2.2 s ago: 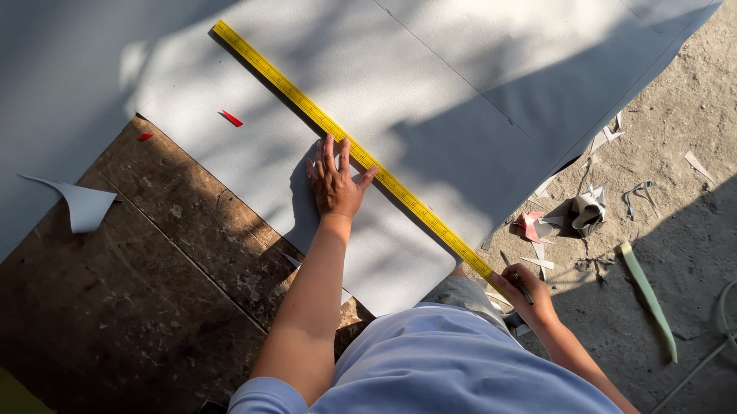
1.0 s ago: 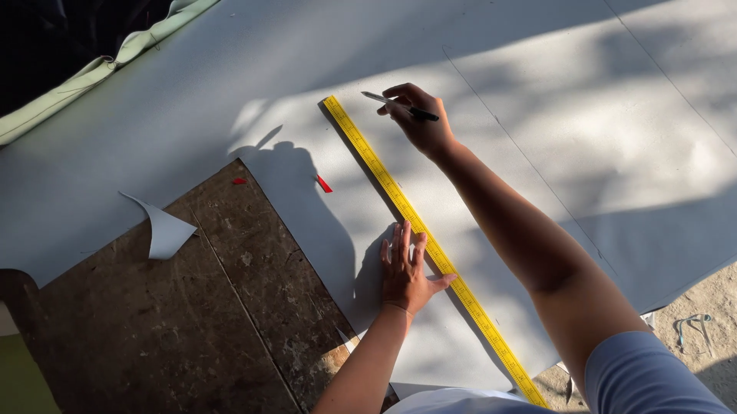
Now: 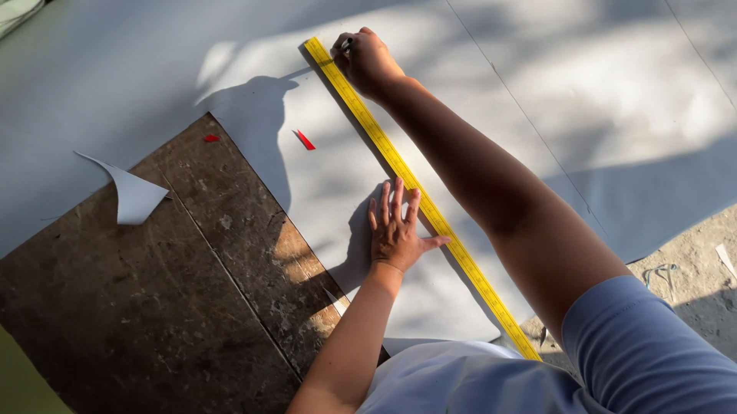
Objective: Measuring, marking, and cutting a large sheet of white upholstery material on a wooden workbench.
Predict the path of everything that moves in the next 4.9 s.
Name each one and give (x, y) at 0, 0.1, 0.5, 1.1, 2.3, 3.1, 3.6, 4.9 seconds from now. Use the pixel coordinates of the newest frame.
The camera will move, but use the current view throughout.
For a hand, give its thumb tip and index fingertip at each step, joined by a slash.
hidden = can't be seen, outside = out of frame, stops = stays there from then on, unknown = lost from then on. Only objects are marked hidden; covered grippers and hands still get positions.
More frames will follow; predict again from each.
long yellow ruler: (421, 198) (430, 213) (463, 293) (541, 309) outside outside outside outside
black and silver pen: (343, 47) (358, 68) (536, 319) (634, 335) outside outside (235, 61) (703, 80)
left hand: (451, 240)/(416, 189) (451, 239)/(415, 190) (448, 245)/(414, 193) (427, 224)/(396, 196) (309, 88)/(260, 114) (317, 60)/(262, 91) (310, 70)/(257, 85) (472, 260)/(437, 263)
right hand: (335, 52)/(335, 59) (345, 72)/(345, 75) (520, 316)/(521, 317) (594, 339)/(608, 325) outside outside (225, 70)/(226, 83) (667, 107)/(696, 92)

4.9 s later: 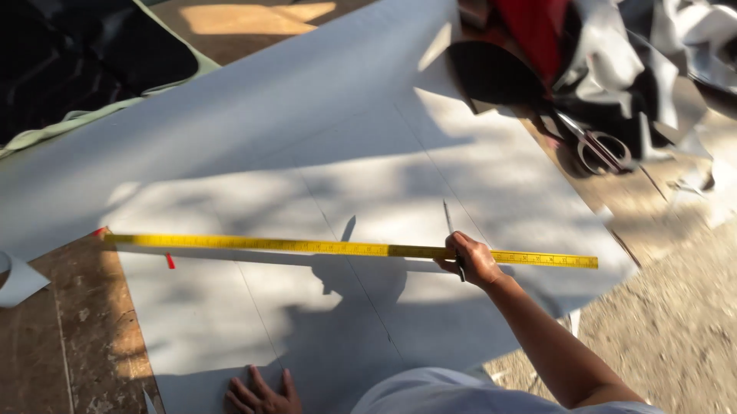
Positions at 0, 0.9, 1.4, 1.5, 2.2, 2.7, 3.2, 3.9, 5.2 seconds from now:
long yellow ruler: (351, 248) outside (676, 203) stops
black and silver pen: (454, 241) (693, 240) (580, 223) stops
large dark-handled scissors: (592, 143) (592, 143) (592, 143) (592, 143) (592, 143) (592, 143) (573, 155) (616, 151) (588, 342)
large white upholstery sheet: (317, 259) (317, 259) (317, 259) (317, 259) (338, 284) (341, 287) (358, 230) (369, 228) (354, 236)
right hand: (438, 257)/(452, 249) (695, 218)/(697, 228) (561, 208)/(556, 195) (580, 200)/(567, 190) (573, 155)/(584, 134) (573, 159)/(575, 156) (564, 174)/(575, 147) (590, 156)/(591, 149) (563, 335)/(560, 326)

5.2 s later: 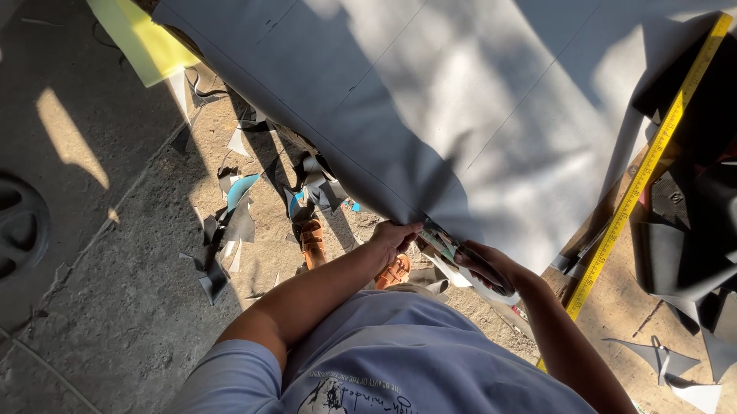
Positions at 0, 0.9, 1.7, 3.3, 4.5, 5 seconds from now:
large dark-handled scissors: (466, 260) (422, 217) (355, 167) (195, 48) (385, 257) (374, 287)
large white upholstery sheet: (443, 75) (436, 54) (364, 26) hidden (371, 21) (371, 21)
narrow strip of white upholstery: hidden (367, 205) (293, 211) hidden hidden hidden
left hand: (423, 226)/(411, 228) (417, 241)/(409, 238) (301, 283)/(295, 275) unknown
right hand: (455, 259)/(459, 264) (402, 218)/(413, 222) (328, 165)/(348, 175) (161, 44)/(191, 55) (382, 274)/(387, 253) (382, 271)/(370, 269)

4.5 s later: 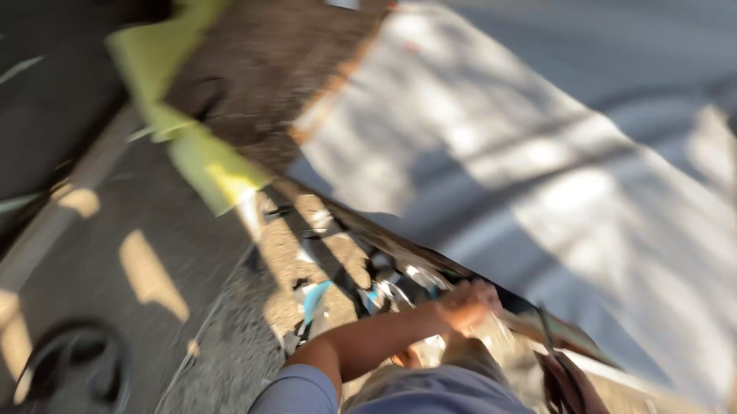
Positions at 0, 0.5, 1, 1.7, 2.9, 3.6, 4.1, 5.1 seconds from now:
large dark-handled scissors: (557, 366) (566, 404) (585, 392) (594, 347) (624, 258) (658, 207) (655, 184) (677, 124)
large white upholstery sheet: (518, 161) (518, 161) (536, 156) (539, 147) (543, 132) (546, 124) (545, 124) (561, 97)
left hand: (493, 311)/(502, 305) (542, 326)/(557, 309) (569, 318)/(578, 322) (587, 325)/(581, 329) (586, 322)/(584, 320) (625, 291)/(605, 265) (596, 284)/(604, 267) (590, 269)/(583, 252)
right hand: (570, 389)/(558, 361) (574, 387)/(548, 383) (586, 371)/(567, 386) (591, 323)/(576, 341) (621, 233)/(606, 261) (654, 183)/(653, 213) (662, 154)/(642, 176) (679, 95)/(662, 125)

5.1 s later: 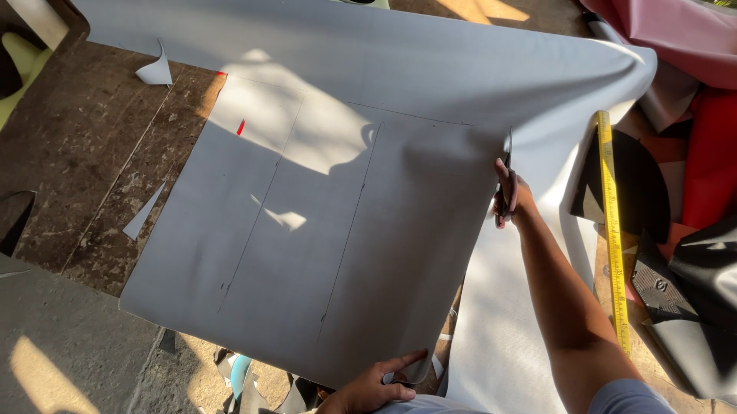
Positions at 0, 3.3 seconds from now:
large dark-handled scissors: (506, 184) (468, 120)
left hand: (413, 389)/(422, 351) (408, 347)/(396, 313)
right hand: (497, 158)/(497, 182) (448, 132)/(458, 133)

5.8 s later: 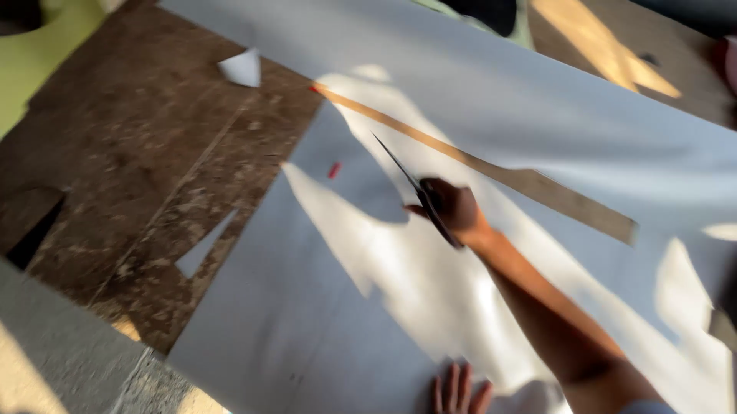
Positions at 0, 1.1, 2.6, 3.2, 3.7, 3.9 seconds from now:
large dark-handled scissors: (424, 198) outside outside outside (324, 409) (316, 398)
large white upholstery sheet: (368, 287) (409, 281) (401, 330) (381, 327) (370, 337) (377, 323)
left hand: (487, 393)/(487, 380) outside/(333, 393) outside outside outside outside
right hand: (406, 207)/(426, 200) outside outside outside (310, 387)/(315, 402) (304, 373)/(323, 405)

